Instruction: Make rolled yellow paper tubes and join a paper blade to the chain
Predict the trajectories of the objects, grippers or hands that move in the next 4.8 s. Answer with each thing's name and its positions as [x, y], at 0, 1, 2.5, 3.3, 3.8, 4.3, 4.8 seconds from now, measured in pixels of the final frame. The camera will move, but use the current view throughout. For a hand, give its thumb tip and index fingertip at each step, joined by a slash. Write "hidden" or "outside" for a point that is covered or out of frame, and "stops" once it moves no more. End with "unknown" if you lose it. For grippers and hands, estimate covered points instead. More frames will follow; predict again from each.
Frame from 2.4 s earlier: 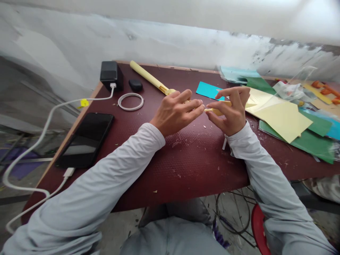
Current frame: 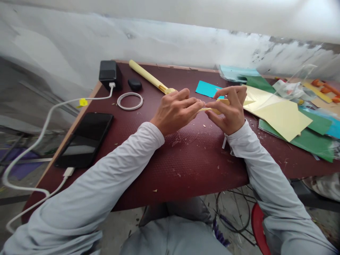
yellow paper blade: [232, 103] [230, 106] [228, 110] [228, 111] [227, 111] [229, 108] [226, 105]
right hand: [207, 111]/[206, 107] [204, 113]/[205, 110] [203, 114]/[206, 112] [201, 116]/[205, 112] [201, 115]/[206, 112] [203, 113]/[206, 109] [204, 112]/[208, 112]

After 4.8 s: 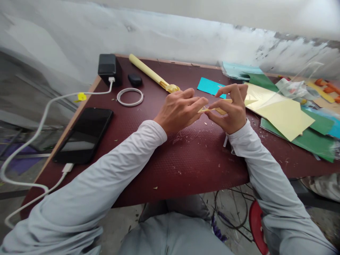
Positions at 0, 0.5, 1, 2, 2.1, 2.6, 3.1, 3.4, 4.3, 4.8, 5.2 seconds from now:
yellow paper blade: [229, 103] [226, 98] [224, 91] [226, 103] [225, 103] [223, 104] [223, 103] [223, 103] [222, 105] [223, 104] [225, 104]
right hand: [206, 110]/[210, 110] [206, 110]/[209, 108] [207, 110]/[210, 108] [204, 113]/[206, 106] [204, 113]/[205, 107] [204, 115]/[204, 109] [203, 116]/[205, 109] [203, 115]/[204, 108] [203, 118]/[205, 113] [204, 115]/[206, 111] [204, 113]/[207, 107]

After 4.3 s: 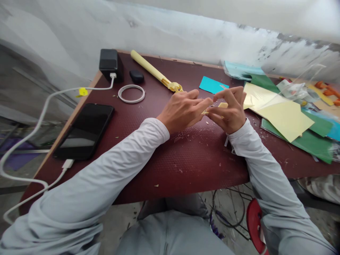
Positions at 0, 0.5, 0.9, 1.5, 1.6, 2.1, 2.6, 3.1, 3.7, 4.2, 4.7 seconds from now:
yellow paper blade: [225, 105] [226, 103] [228, 103] [228, 102] [228, 103] [229, 101] [236, 92] [226, 81] [228, 89] [221, 96] [226, 103]
yellow paper chain: [176, 88] [176, 87] [176, 87] [176, 87] [176, 87] [199, 106] [198, 104] [192, 98] [199, 104] [201, 106] [203, 108]
left hand: [205, 112]/[210, 105] [205, 111]/[209, 105] [205, 112]/[209, 104] [205, 111]/[208, 104] [205, 111]/[209, 104] [204, 109]/[207, 98] [208, 107]/[206, 103] [201, 101]/[199, 97] [203, 105]/[203, 102] [204, 108]/[205, 103] [208, 110]/[207, 105]
right hand: [205, 117]/[207, 112] [206, 114]/[208, 110] [207, 112]/[209, 106] [207, 111]/[211, 108] [207, 111]/[212, 109] [209, 109]/[212, 110] [211, 108]/[215, 109] [215, 108]/[214, 103] [219, 106]/[218, 108] [210, 111]/[211, 106] [208, 111]/[209, 107]

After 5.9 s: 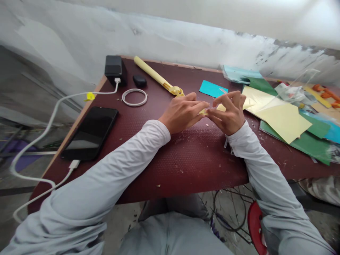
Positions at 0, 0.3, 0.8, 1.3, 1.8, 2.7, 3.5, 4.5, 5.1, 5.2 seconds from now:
yellow paper blade: [223, 108] [224, 108] [253, 114] [251, 115] [249, 116] [252, 121] hidden [244, 105] [242, 108] [243, 108]
yellow paper chain: [202, 112] [201, 111] [191, 111] [199, 115] [197, 113] [195, 109] [197, 112] [200, 114] stops
left hand: [204, 114]/[207, 106] [204, 115]/[207, 104] [193, 97]/[192, 88] [197, 109]/[197, 99] [205, 118]/[209, 107] [205, 113]/[204, 98] [202, 116]/[206, 109] [205, 118]/[205, 111] stops
right hand: [206, 117]/[207, 111] [205, 117]/[209, 112] [212, 110]/[213, 109] [213, 109]/[214, 109] [208, 114]/[209, 111] [211, 110]/[213, 110] [210, 112]/[210, 111] [208, 115]/[207, 112] stops

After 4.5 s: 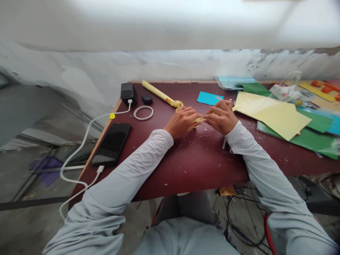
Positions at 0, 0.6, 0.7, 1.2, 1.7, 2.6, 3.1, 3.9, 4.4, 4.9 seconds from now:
yellow paper blade: [234, 109] [233, 112] [234, 112] [233, 112] [235, 115] [235, 110] [211, 119] stops
yellow paper chain: [197, 120] [198, 121] [198, 121] [198, 120] [198, 119] [197, 120] [179, 105] stops
right hand: [205, 121]/[203, 119] [203, 122]/[204, 121] [203, 122]/[203, 120] [204, 122]/[204, 121] [203, 122]/[204, 120] [206, 119]/[206, 118] [203, 124]/[202, 112] stops

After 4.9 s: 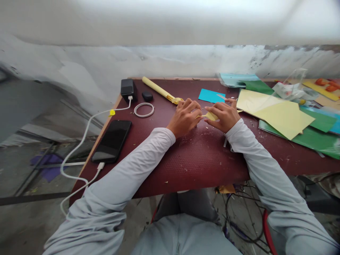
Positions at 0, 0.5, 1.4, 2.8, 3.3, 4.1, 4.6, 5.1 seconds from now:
yellow paper blade: [212, 116] [213, 116] [213, 117] [178, 13] [193, 5] outside outside [329, 16]
yellow paper chain: [180, 101] [179, 102] [179, 101] [191, 95] [182, 99] [211, 81] [215, 78] [214, 78]
left hand: [204, 118]/[200, 116] [202, 116]/[199, 118] [203, 117]/[200, 116] [183, 62]/[183, 69] [193, 65]/[190, 71] [184, 108]/[185, 95] [181, 101]/[181, 98] [170, 91]/[176, 90]
right hand: [206, 119]/[205, 109] [205, 119]/[205, 110] [205, 118]/[204, 109] [189, 98]/[190, 87] [194, 72]/[193, 69] [267, 14]/[255, 33] [281, 28]/[265, 39] [281, 31]/[271, 43]

